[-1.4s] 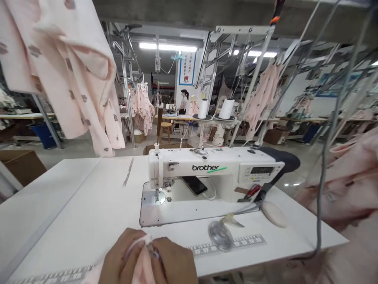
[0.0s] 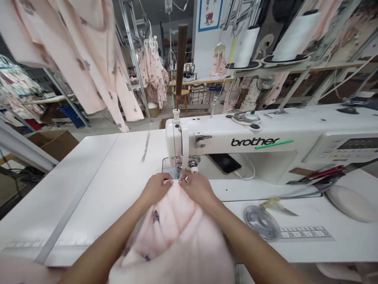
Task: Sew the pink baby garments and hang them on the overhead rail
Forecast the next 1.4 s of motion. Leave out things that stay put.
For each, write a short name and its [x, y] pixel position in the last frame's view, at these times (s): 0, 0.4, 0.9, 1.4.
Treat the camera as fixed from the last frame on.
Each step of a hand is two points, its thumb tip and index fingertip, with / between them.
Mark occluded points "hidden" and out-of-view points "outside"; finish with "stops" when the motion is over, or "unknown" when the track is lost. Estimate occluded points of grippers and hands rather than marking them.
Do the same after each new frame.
pink fleece baby garment: [175, 237] [178, 230] [178, 218] [180, 232]
left hand: [171, 180]/[173, 184] [174, 174]/[177, 176] [172, 174]/[175, 174] [173, 172]/[174, 173]
right hand: [184, 180]/[181, 181] [189, 175]/[188, 175] [189, 174]/[188, 177] [188, 171]/[187, 174]

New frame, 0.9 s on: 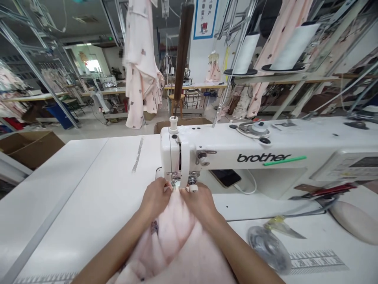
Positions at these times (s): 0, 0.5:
pink fleece baby garment: [173, 245] [176, 263]

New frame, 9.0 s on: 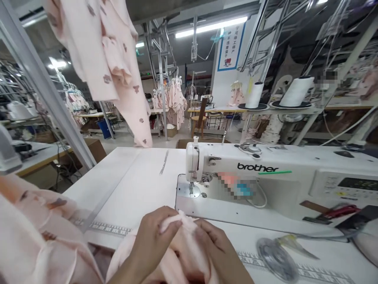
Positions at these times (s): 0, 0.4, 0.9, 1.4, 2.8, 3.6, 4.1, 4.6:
pink fleece baby garment: [177, 256] [179, 256] [178, 262] [178, 255] [190, 241] [191, 237] stops
left hand: [181, 215]/[184, 221] [181, 218]/[186, 222] [179, 225]/[188, 231] [180, 210]/[180, 197] [190, 187]/[191, 191] [188, 186]/[190, 187] [188, 185]/[189, 186] [188, 183]/[188, 184]
right hand: [195, 223]/[186, 230] [190, 220]/[190, 224] [181, 224]/[185, 229] [187, 217]/[180, 222] [201, 191]/[200, 192] [201, 190]/[200, 192] stops

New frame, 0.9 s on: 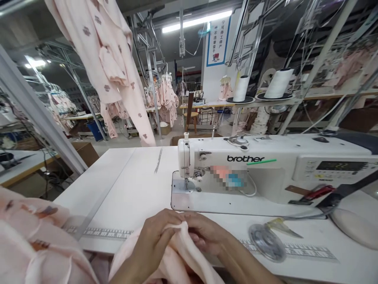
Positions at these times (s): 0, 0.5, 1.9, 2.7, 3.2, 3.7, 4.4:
pink fleece baby garment: [174, 260] [174, 254] [187, 237] [188, 234] [188, 236] [187, 234] [188, 230]
left hand: [174, 224]/[183, 229] [174, 208]/[174, 196] [184, 184]/[186, 188] [183, 183]/[185, 184] stops
right hand: [176, 223]/[180, 226] [181, 214]/[175, 221] [195, 187]/[195, 188] [196, 186]/[195, 188] [196, 184]/[195, 187] [195, 183]/[194, 186] [198, 180]/[197, 181]

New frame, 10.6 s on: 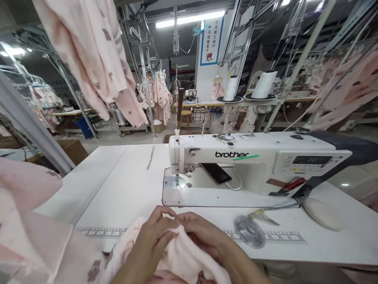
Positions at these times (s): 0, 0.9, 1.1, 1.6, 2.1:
pink fleece baby garment: [177, 260] [173, 244] [172, 246] [171, 239] [175, 233]
left hand: [171, 227]/[178, 231] [167, 201]/[172, 196] [168, 198]/[172, 191] [173, 194]/[173, 196] [174, 183]/[175, 185]
right hand: [175, 229]/[177, 228] [182, 211]/[181, 208] [179, 207]/[177, 211] [177, 196]/[176, 201] [183, 184]/[182, 187]

